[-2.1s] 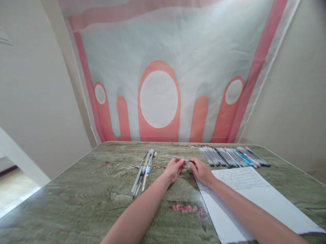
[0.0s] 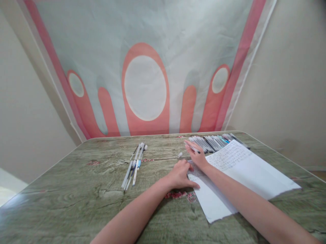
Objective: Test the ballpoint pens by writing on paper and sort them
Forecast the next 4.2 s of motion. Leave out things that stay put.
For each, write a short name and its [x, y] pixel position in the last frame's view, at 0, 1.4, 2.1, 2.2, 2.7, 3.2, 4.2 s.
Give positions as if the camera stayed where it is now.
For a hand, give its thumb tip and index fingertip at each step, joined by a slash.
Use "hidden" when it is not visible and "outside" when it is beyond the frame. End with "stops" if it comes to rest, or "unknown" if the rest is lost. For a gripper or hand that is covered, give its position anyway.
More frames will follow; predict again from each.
gray ballpoint pen with black end: [193, 148] [216, 169] [216, 168] [216, 168] [216, 169] [216, 166] [192, 149]
left hand: [199, 189]/[194, 172] [199, 188]/[193, 170] [199, 189]/[193, 170] [199, 188]/[193, 170] [199, 189]/[193, 170] [199, 188]/[193, 170] [179, 162]/[180, 160]
right hand: [188, 147]/[185, 142] [204, 172]/[207, 175] [203, 171]/[207, 175] [203, 171]/[207, 175] [204, 171]/[207, 174] [205, 170]/[208, 174] [190, 146]/[188, 147]

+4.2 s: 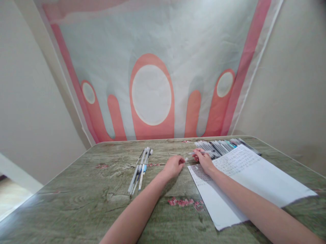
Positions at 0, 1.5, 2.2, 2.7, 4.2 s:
gray ballpoint pen with black end: [199, 153] [194, 165] stops
clear pen cap: [186, 159] [176, 154] [177, 154] [178, 154] [179, 156]
left hand: [185, 166]/[186, 164] [175, 153]/[176, 150] [177, 153]/[175, 151] [177, 153]/[177, 151] [180, 154]/[179, 151]
right hand: [196, 150]/[195, 152] [188, 162]/[185, 158] [189, 161]/[185, 156] [189, 161]/[185, 156] [187, 164]/[183, 160]

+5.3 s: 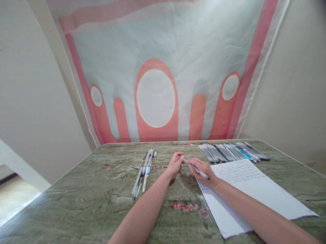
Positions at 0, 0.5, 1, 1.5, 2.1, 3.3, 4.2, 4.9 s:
gray ballpoint pen with black end: [197, 169] [197, 169] [198, 170] [201, 161] [191, 167] [192, 167] [200, 149] [203, 152]
left hand: [184, 157]/[183, 155] [184, 158]/[184, 155] [185, 158]/[185, 156] [193, 166]/[197, 163] [179, 155]/[178, 153] [181, 154]/[180, 152] [211, 189]/[202, 169] [210, 189]/[202, 170]
right hand: [192, 168]/[187, 164] [192, 168]/[187, 164] [191, 169]/[187, 165] [196, 160]/[193, 155] [191, 169]/[186, 164] [190, 169]/[183, 164] [201, 154]/[196, 151] [196, 149]/[202, 143]

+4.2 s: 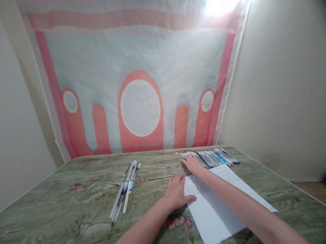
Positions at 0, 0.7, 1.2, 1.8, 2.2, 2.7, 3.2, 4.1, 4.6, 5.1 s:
left hand: [196, 200]/[188, 180] [196, 200]/[187, 180] [196, 200]/[187, 179] [195, 200]/[187, 180] [196, 200]/[187, 180] [196, 200]/[188, 180] [196, 201]/[187, 181] [189, 192]/[183, 185] [142, 170]/[143, 168] [139, 170]/[140, 170]
right hand: [186, 163]/[182, 161] [181, 158]/[187, 152] [189, 156]/[195, 151] [204, 154]/[212, 151] [204, 155]/[209, 151] [205, 153]/[211, 150] [183, 160]/[183, 153] [175, 162]/[172, 162] [175, 166]/[172, 165] [175, 167]/[172, 166]

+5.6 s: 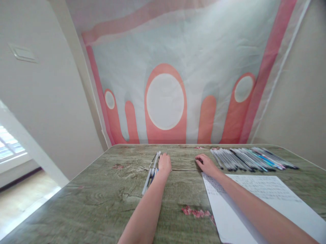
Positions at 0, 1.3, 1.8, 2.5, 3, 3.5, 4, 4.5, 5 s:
translucent white pen barrel: hidden [188, 165] [187, 164] [176, 154] [170, 154] [174, 154] [182, 155] stops
thin pen refill: hidden hidden [194, 160] [190, 156] [190, 156] [190, 156] [190, 156] hidden hidden
right hand: [198, 161]/[195, 160] [193, 168]/[191, 166] [197, 160]/[194, 160] [197, 163]/[193, 161] [199, 163]/[196, 160] [201, 161]/[197, 158] [198, 161]/[193, 154] [195, 170]/[190, 169] [192, 171]/[189, 171]

